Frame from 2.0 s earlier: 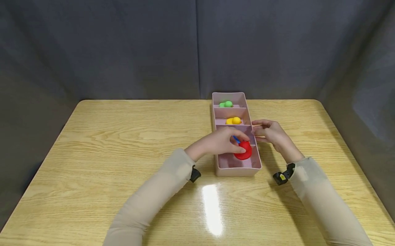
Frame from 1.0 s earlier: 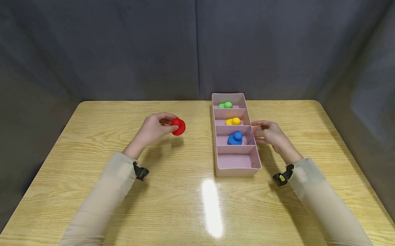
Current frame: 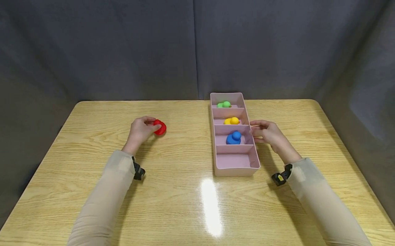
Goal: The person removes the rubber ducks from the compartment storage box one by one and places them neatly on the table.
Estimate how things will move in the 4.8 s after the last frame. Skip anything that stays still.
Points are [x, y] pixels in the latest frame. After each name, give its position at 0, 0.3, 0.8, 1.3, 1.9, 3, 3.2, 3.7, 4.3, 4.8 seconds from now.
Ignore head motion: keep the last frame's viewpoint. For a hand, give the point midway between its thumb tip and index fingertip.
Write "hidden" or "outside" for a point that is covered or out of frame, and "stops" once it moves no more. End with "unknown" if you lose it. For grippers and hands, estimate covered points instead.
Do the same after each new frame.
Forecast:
left hand: [161, 123] [161, 124] [161, 123] [163, 120] [204, 121] [236, 132] [237, 132] [239, 132] [238, 138] [238, 137]

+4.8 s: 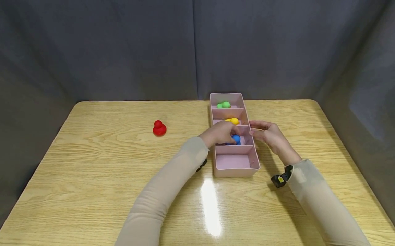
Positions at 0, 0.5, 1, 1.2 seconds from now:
blue rubber duck: [235, 140] [231, 133] [221, 126] [217, 126]
left hand: [237, 138] [233, 130] [222, 122] [217, 122]

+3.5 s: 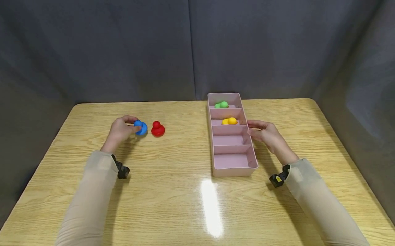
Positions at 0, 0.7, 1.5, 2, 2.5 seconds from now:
left hand: [144, 123] [145, 124] [145, 123] [149, 116] [182, 116]

